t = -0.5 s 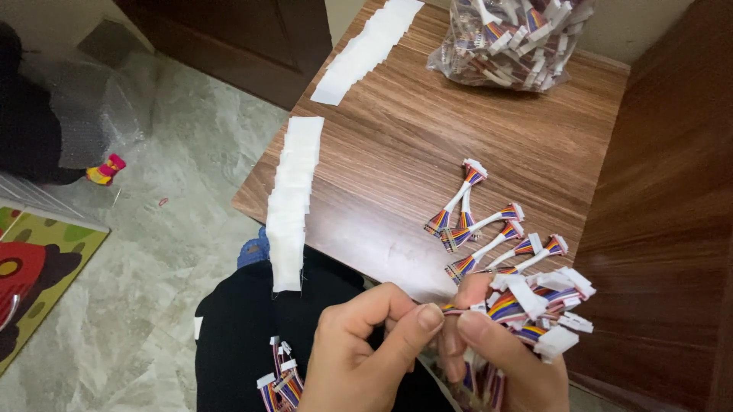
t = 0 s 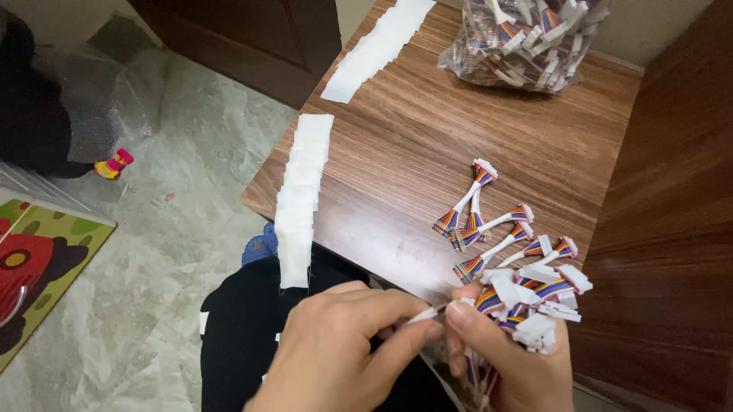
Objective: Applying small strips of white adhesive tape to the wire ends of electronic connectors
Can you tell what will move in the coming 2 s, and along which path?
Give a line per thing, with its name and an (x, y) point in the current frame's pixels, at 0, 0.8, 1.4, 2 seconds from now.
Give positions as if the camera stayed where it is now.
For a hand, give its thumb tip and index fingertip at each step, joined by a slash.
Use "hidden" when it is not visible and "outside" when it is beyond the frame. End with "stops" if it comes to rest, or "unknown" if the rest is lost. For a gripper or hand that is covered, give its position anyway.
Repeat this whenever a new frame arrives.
bunch of rainbow wire connectors: (527, 307) (536, 306) (540, 309) (495, 312)
rainbow wire connector with white tape: (426, 315) (445, 334) (454, 337) (451, 322)
left hand: (426, 335)/(423, 326) (436, 356)/(449, 365) (440, 360)/(460, 361) (447, 354)/(449, 343)
right hand: (459, 312)/(459, 291) (483, 329)/(475, 314) (508, 332)/(487, 313) (463, 325)/(438, 292)

